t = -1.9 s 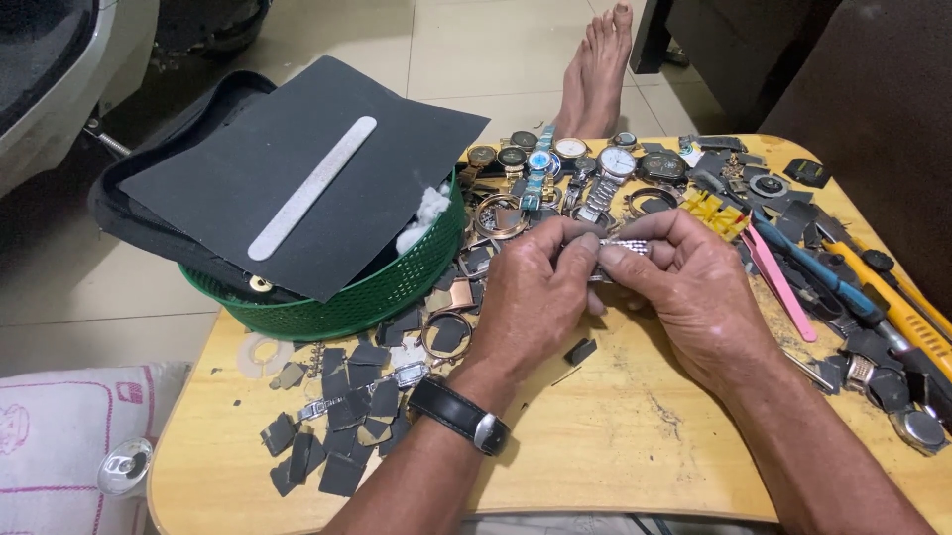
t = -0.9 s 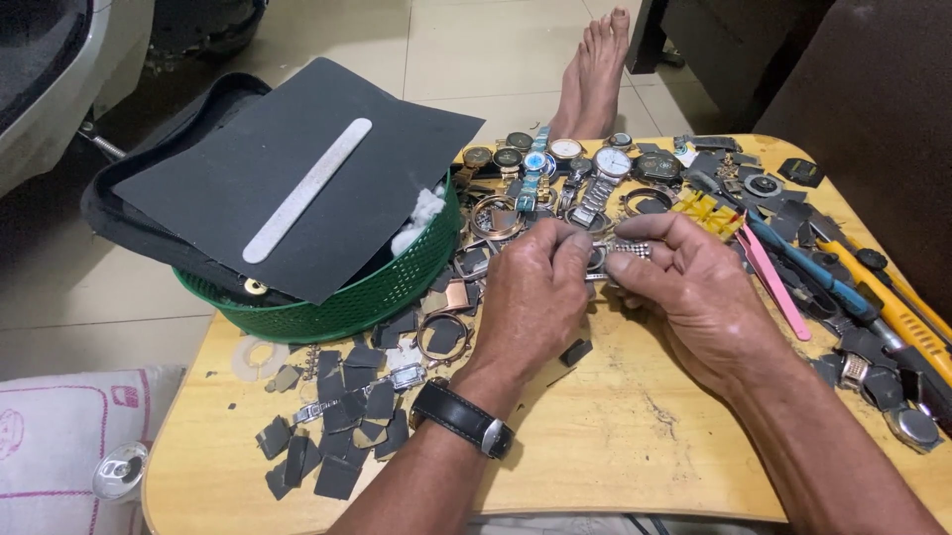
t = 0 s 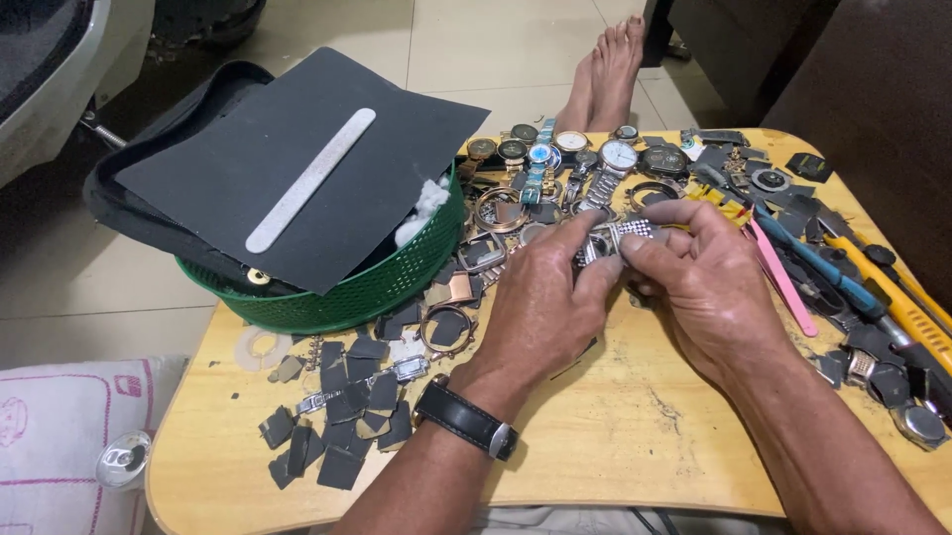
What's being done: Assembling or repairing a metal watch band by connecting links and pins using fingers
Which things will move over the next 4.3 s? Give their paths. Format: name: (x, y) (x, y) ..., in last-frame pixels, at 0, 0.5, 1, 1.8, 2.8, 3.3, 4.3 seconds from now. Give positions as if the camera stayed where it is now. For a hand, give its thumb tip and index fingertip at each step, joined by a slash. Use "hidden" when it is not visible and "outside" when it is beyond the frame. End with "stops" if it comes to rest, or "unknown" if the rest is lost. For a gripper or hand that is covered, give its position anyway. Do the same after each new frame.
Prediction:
silver rectangular watch case with metal link band: (607, 242) (604, 245) (605, 242) (611, 247) (593, 259) stops
left hand: (609, 268)/(597, 216) (607, 261)/(601, 217) (602, 265)/(595, 218) (626, 254)/(613, 219) (598, 254)/(612, 251) (594, 246)/(602, 257) (606, 258)/(605, 252)
right hand: (635, 246)/(646, 205) (643, 233)/(649, 201) (643, 234)/(651, 204) (655, 231)/(643, 215) (634, 248)/(618, 234) (638, 248)/(635, 225) (638, 253)/(627, 207)

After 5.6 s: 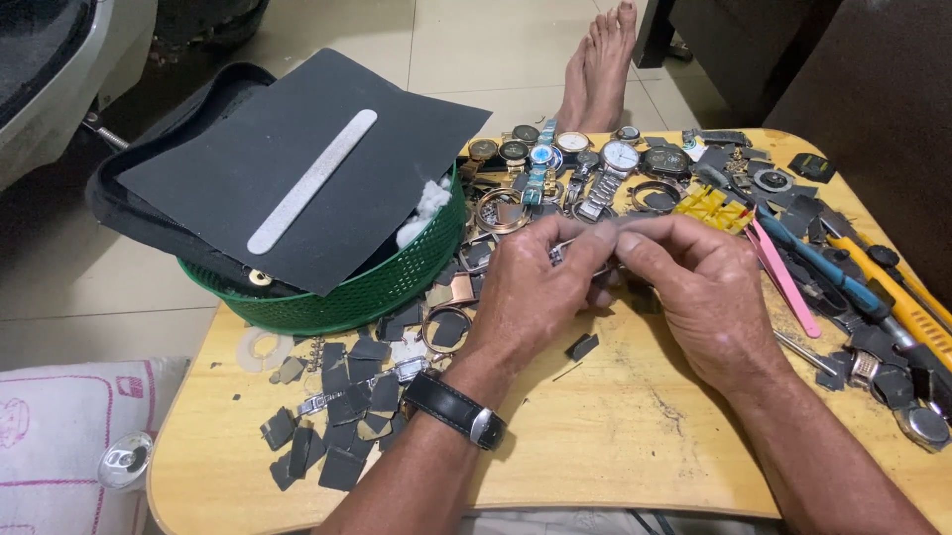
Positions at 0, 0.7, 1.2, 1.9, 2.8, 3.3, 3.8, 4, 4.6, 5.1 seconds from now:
silver rectangular watch case with metal link band: (583, 253) (598, 251) (608, 251) (617, 265) (623, 269) (617, 262) (609, 243) (608, 244) (601, 241) (607, 254)
left hand: (609, 236)/(603, 253) (608, 258)/(610, 248) (596, 252)/(608, 245) (611, 258)/(616, 265) (611, 267)/(616, 279) (604, 258)/(611, 279) (593, 240)/(606, 259) (599, 241)/(609, 262) (589, 237)/(602, 260) (596, 243)/(622, 238)
right hand: (627, 251)/(616, 244) (636, 249)/(629, 220) (632, 259)/(623, 209) (640, 235)/(640, 234) (639, 232)/(640, 232) (634, 231)/(638, 225) (629, 243)/(632, 205) (638, 230)/(637, 215) (621, 246)/(630, 204) (638, 232)/(637, 211)

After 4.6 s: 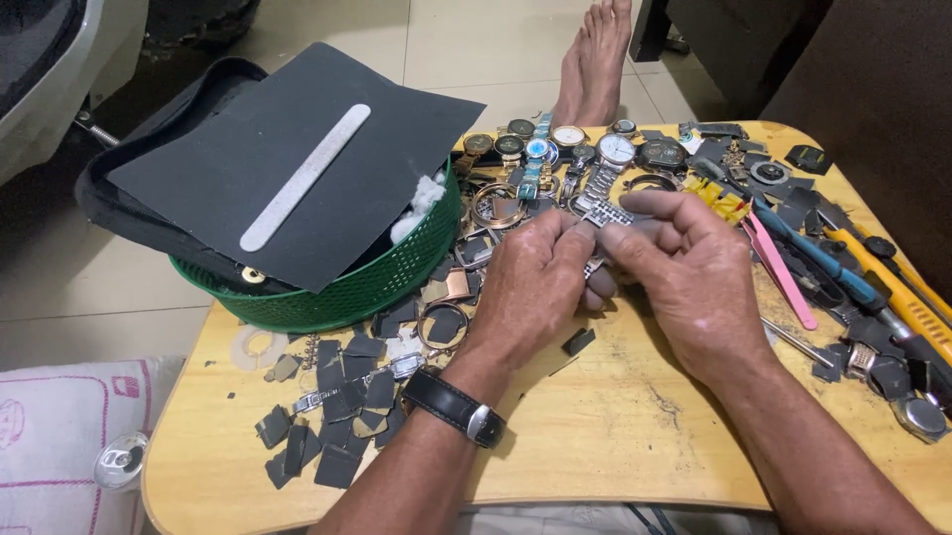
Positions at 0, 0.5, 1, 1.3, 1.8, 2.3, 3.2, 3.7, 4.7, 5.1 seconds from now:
silver rectangular watch case with metal link band: (598, 236) (604, 249) (616, 250) (604, 248) (617, 268) (615, 271) (614, 264) (606, 258) (609, 245) (610, 245)
left hand: (586, 232)/(599, 255) (593, 238)/(619, 232) (604, 245)/(621, 226) (599, 244)/(605, 251) (612, 261)/(616, 275) (609, 260)/(612, 276) (593, 239)/(599, 245) (589, 237)/(597, 249) (590, 245)/(599, 254) (589, 245)/(596, 258)
right hand: (618, 241)/(627, 199) (635, 227)/(634, 206) (640, 229)/(639, 208) (633, 233)/(632, 196) (631, 229)/(636, 208) (626, 243)/(629, 215) (632, 234)/(637, 208) (626, 246)/(626, 217) (634, 242)/(642, 199) (636, 232)/(648, 197)

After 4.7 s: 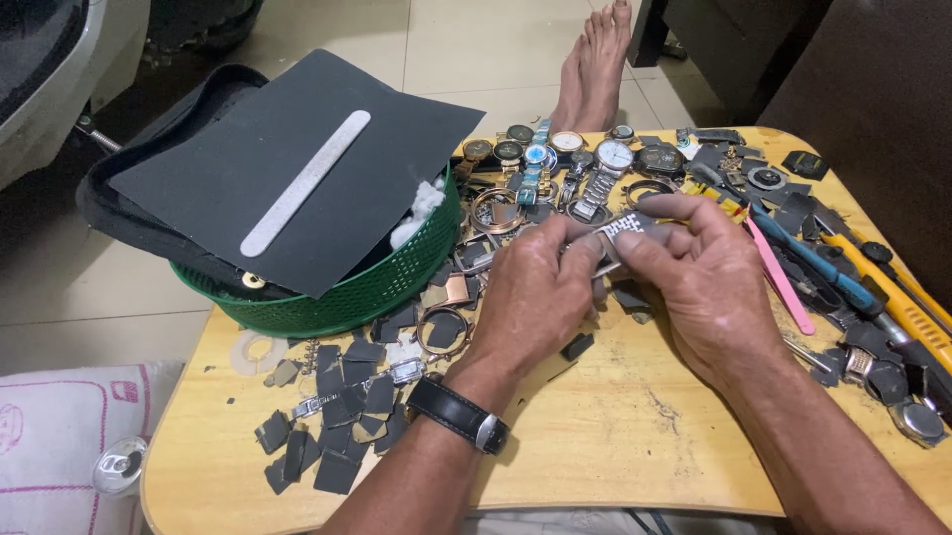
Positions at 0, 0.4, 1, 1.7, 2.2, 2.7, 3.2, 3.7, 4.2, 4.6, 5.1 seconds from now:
silver rectangular watch case with metal link band: (608, 247) (609, 247) (611, 241) (620, 270) (629, 269) (612, 252) (611, 239) (610, 249) (609, 249) (600, 243) (600, 247)
left hand: (590, 247)/(599, 256) (588, 247)/(595, 259) (591, 241)/(598, 256) (597, 259)/(599, 278) (615, 263)/(618, 269) (595, 250)/(597, 251) (591, 240)/(591, 235) (594, 247)/(591, 248) (594, 249)/(600, 263) (583, 238)/(596, 240) (588, 243)/(599, 226)
right hand: (633, 243)/(641, 200) (635, 233)/(648, 199) (633, 237)/(649, 203) (630, 235)/(646, 201) (645, 226)/(658, 208) (626, 246)/(632, 215) (626, 244)/(641, 200) (639, 230)/(651, 206) (629, 237)/(639, 209) (610, 252)/(620, 199) (620, 242)/(627, 211)

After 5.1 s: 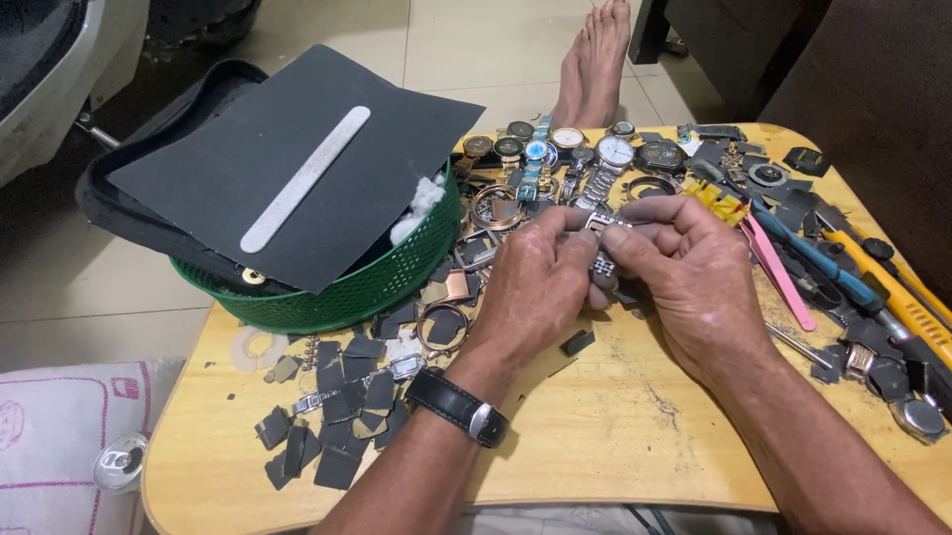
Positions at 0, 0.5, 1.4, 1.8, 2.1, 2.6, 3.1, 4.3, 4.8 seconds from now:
left hand: (589, 240)/(600, 223) (583, 233)/(589, 216) (583, 207)/(570, 210) (587, 238)/(570, 211) (602, 255)/(606, 239) (590, 241)/(590, 225) (596, 243)/(591, 240) (591, 239)/(609, 236) (583, 235)/(600, 229)
right hand: (621, 239)/(628, 208) (613, 251)/(622, 201) (632, 241)/(628, 223) (627, 240)/(630, 211) (636, 229)/(642, 202) (628, 231)/(621, 233) (626, 235)/(630, 226) (636, 229)/(618, 209) (620, 245)/(621, 205)

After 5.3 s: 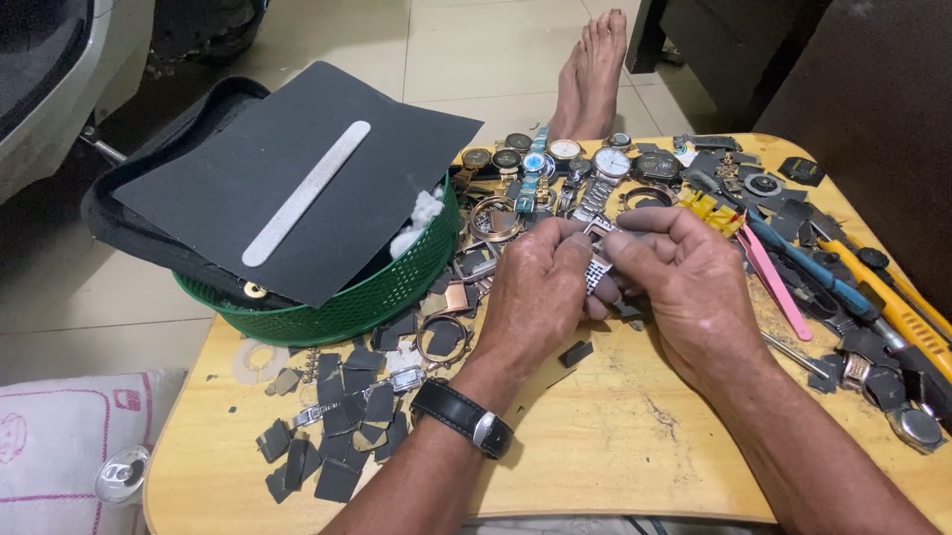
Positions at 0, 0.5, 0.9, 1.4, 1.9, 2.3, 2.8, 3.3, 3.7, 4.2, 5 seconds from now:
silver rectangular watch case with metal link band: (595, 247) (599, 244) (603, 252) (614, 269) (607, 259) (611, 267) (604, 264) (609, 274) (610, 266) stops
left hand: (580, 240)/(601, 240) (582, 246)/(599, 244) (600, 261)/(608, 242) (603, 272)/(617, 252) (600, 258)/(612, 245) (601, 264)/(616, 253) (599, 262)/(602, 256) (596, 274)/(608, 269) (593, 260)/(599, 263) (590, 259)/(598, 271) (591, 249)/(594, 256)
right hand: (620, 245)/(622, 218) (624, 244)/(622, 213) (636, 228)/(627, 224) (634, 225)/(629, 213) (637, 231)/(627, 228) (633, 229)/(625, 226) (639, 228)/(636, 236) (631, 234)/(633, 218) (627, 232)/(637, 222) (631, 242)/(636, 215) (630, 216)/(622, 246)

